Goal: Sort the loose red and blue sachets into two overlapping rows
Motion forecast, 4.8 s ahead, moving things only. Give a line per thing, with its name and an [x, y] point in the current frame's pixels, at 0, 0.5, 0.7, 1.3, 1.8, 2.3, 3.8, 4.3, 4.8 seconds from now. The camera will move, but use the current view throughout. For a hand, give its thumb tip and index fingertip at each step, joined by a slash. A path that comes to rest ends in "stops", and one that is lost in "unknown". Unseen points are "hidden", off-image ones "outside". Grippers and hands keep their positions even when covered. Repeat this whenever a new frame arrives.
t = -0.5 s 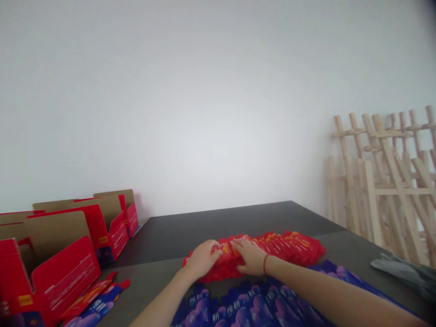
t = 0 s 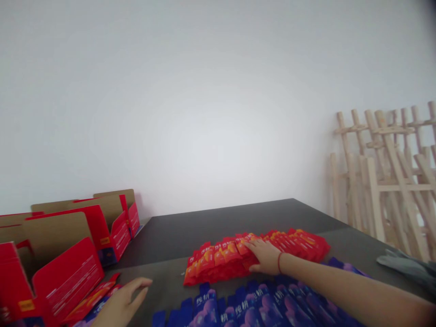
red sachet: [125, 288] [125, 288] [125, 288] [125, 288] [125, 288] outside outside [204, 322] [203, 326]
blue sachet: [94, 312] [94, 312] [94, 312] [94, 312] [101, 320] outside outside stops
right hand: [251, 273]/[244, 245] [264, 263]/[249, 247] [268, 258]/[252, 246] [272, 260]/[258, 246] outside/[171, 324] outside [201, 295]/[213, 302] [199, 285]/[212, 292] [190, 289]/[204, 302]

